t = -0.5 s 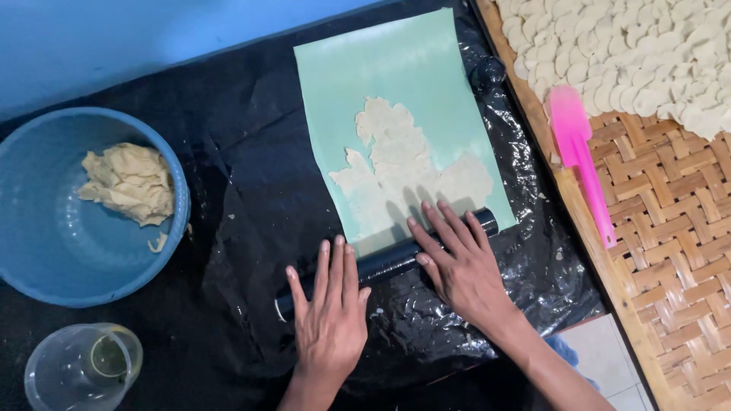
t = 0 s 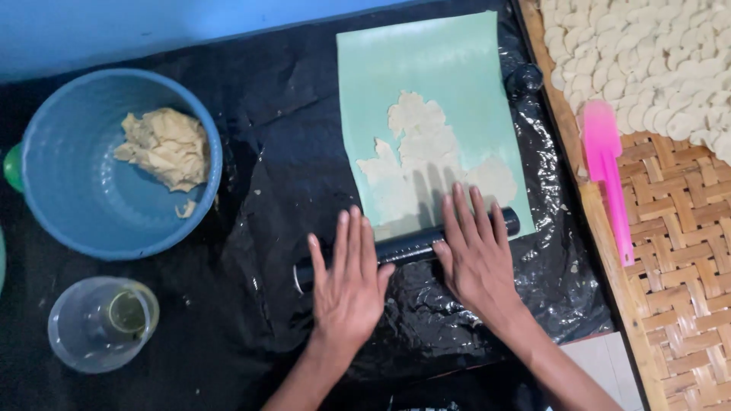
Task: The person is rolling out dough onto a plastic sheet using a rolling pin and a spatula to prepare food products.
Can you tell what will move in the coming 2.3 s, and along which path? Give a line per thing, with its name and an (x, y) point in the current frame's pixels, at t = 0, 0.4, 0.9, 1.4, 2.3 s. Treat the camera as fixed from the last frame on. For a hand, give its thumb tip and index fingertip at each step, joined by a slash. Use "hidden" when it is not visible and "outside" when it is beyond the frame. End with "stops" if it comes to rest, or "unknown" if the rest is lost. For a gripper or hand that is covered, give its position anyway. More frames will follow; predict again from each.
black rolling pin: (407, 249) (410, 287) (409, 261) (389, 221) (396, 259)
left hand: (392, 267)/(360, 222) (382, 319)/(372, 287) (383, 295)/(368, 261) (353, 204)/(316, 164) (386, 292)/(364, 259)
right hand: (436, 242)/(448, 195) (450, 301)/(458, 264) (433, 260)/(430, 225) (387, 172)/(389, 123) (410, 240)/(407, 199)

